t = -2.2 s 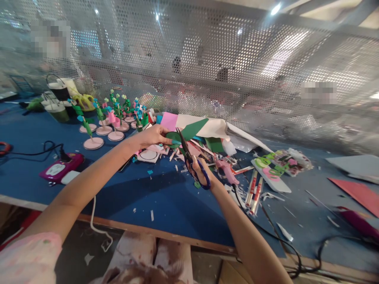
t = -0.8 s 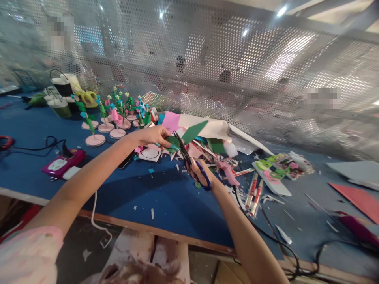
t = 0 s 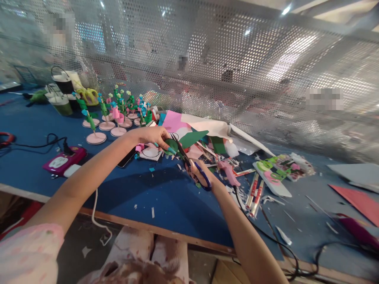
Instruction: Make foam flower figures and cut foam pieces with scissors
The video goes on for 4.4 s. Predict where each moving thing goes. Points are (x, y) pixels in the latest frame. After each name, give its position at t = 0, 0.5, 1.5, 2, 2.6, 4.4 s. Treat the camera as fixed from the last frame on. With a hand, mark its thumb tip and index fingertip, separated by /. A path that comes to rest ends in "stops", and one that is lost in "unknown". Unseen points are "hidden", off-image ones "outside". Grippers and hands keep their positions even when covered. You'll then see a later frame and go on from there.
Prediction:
purple-handled scissors: (189, 162) (188, 163) (189, 164) (197, 155) (196, 146) (192, 150)
round green foam piece: (171, 146) (169, 148) (167, 149) (172, 136) (174, 151) (171, 168)
long green foam scrap: (193, 138) (191, 140) (177, 140) (199, 183) stops
pink hot glue gun: (228, 172) (228, 172) (228, 172) (228, 172) (228, 172) (234, 150)
left hand: (171, 156)/(168, 152) (169, 157)/(168, 154) (163, 157)/(170, 148) (174, 137)/(172, 136) (175, 152)/(171, 152) (170, 174)/(174, 166)
right hand: (188, 161)/(190, 171) (187, 164)/(189, 172) (182, 165)/(191, 173) (187, 153)/(200, 163) (192, 140)/(199, 146) (225, 151)/(221, 156)

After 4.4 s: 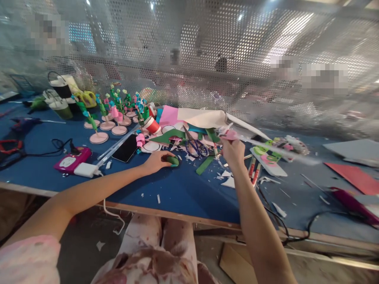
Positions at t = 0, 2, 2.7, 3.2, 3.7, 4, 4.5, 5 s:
pink hot glue gun: (230, 136) (196, 155) (195, 154) (194, 154) (194, 154) (197, 154) (212, 145) (220, 152)
right hand: (222, 139)/(219, 144) (195, 167)/(198, 171) unknown

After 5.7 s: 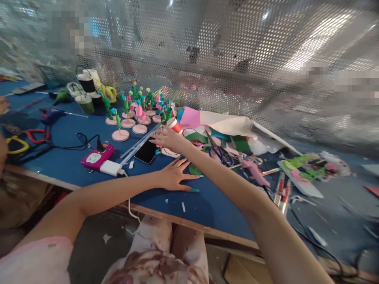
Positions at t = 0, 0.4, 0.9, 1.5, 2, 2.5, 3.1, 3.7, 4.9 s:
pink foam flower with blue tip: (165, 139) (166, 137) (209, 142) (224, 144) (223, 144) (222, 146) (210, 149) (217, 147) (200, 144)
small blue foam bud: hidden hidden (188, 146) (204, 152) (201, 149) (200, 150) (188, 155) (187, 153) (165, 138)
right hand: (162, 142)/(152, 144) (162, 140)/(160, 136) (214, 133)/(212, 131) (232, 132)/(229, 130) (233, 131)/(230, 133) (233, 132)/(229, 134) (219, 135)/(218, 139) (228, 134)/(225, 137) (221, 148)/(223, 140)

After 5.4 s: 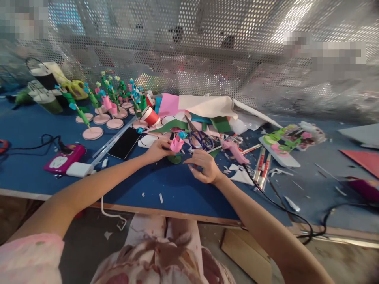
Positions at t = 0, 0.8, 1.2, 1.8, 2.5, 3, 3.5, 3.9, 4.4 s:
round green foam piece: (175, 158) (175, 158) (175, 158) (175, 158) (175, 157) (171, 141) (115, 126) (126, 131) (192, 128)
pink foam flower with blue tip: (176, 144) (176, 147) (176, 148) (176, 148) (175, 143) (166, 127) (108, 114) (118, 118) (189, 114)
left hand: (177, 155)/(175, 153) (176, 156)/(175, 154) (176, 157)/(175, 155) (175, 156)/(175, 155) (177, 155)/(176, 151) (173, 140)/(171, 136) (113, 127)/(110, 127) (125, 129)/(121, 127) (190, 125)/(185, 125)
right hand: (190, 167)/(184, 167) (190, 167)/(186, 170) (193, 165)/(189, 167) (192, 163)/(188, 165) (194, 161)/(190, 163) (193, 158)/(189, 159) (186, 160)/(183, 162) (181, 155)/(177, 155) (185, 133)/(186, 132)

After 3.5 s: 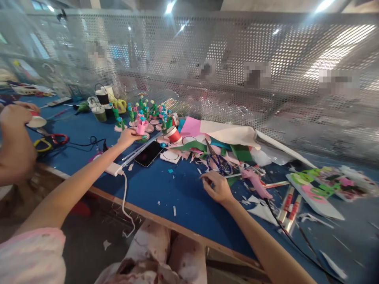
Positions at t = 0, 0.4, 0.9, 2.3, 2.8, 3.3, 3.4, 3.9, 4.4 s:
round green foam piece: (145, 137) (154, 143) (213, 151) (208, 156) (207, 156) (205, 155) (205, 155) (205, 155) (204, 152)
pink foam flower with blue tip: (142, 127) (149, 131) (211, 138) (208, 143) (207, 143) (206, 144) (205, 144) (206, 144) (203, 140)
left hand: (143, 138)/(140, 138) (152, 141)/(150, 139) (211, 148)/(207, 147) (210, 152)/(206, 151) (206, 152)/(207, 150) (205, 151)/(206, 150) (204, 151)/(206, 150) (204, 152)/(205, 150) (204, 148)/(203, 147)
right hand: (204, 180)/(200, 181) (200, 174)/(195, 173) (206, 154)/(207, 153) (208, 163)/(210, 155) (215, 162)/(212, 155) (220, 162)/(217, 156) (220, 162)/(218, 157) (221, 160)/(216, 155) (220, 160)/(214, 153)

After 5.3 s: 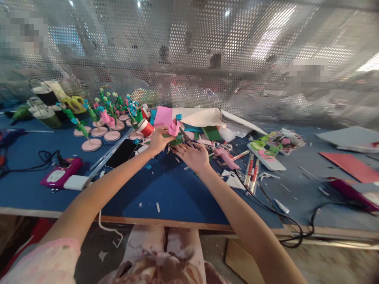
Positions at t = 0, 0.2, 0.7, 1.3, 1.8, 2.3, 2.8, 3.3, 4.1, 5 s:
round green foam piece: (176, 140) (177, 142) (178, 141) (179, 142) (178, 140) (150, 138) (113, 144) (109, 146) hidden hidden
pink foam flower with blue tip: (174, 128) (175, 129) (176, 128) (176, 129) (175, 126) (145, 123) (108, 131) (104, 134) stops
left hand: (178, 136)/(175, 135) (179, 136)/(177, 136) (179, 138)/(178, 136) (179, 139)/(178, 136) (178, 137)/(178, 133) (148, 135)/(148, 131) (110, 142)/(109, 140) (106, 144)/(106, 143) (106, 145)/(103, 144) (108, 147)/(106, 144)
right hand: (192, 145)/(188, 141) (192, 144)/(189, 140) (180, 148)/(181, 143) (189, 142)/(185, 140) (189, 141)/(182, 139) (186, 145)/(174, 141) (185, 148)/(173, 142) (186, 147)/(174, 141) (186, 147)/(177, 141) (186, 148)/(179, 142)

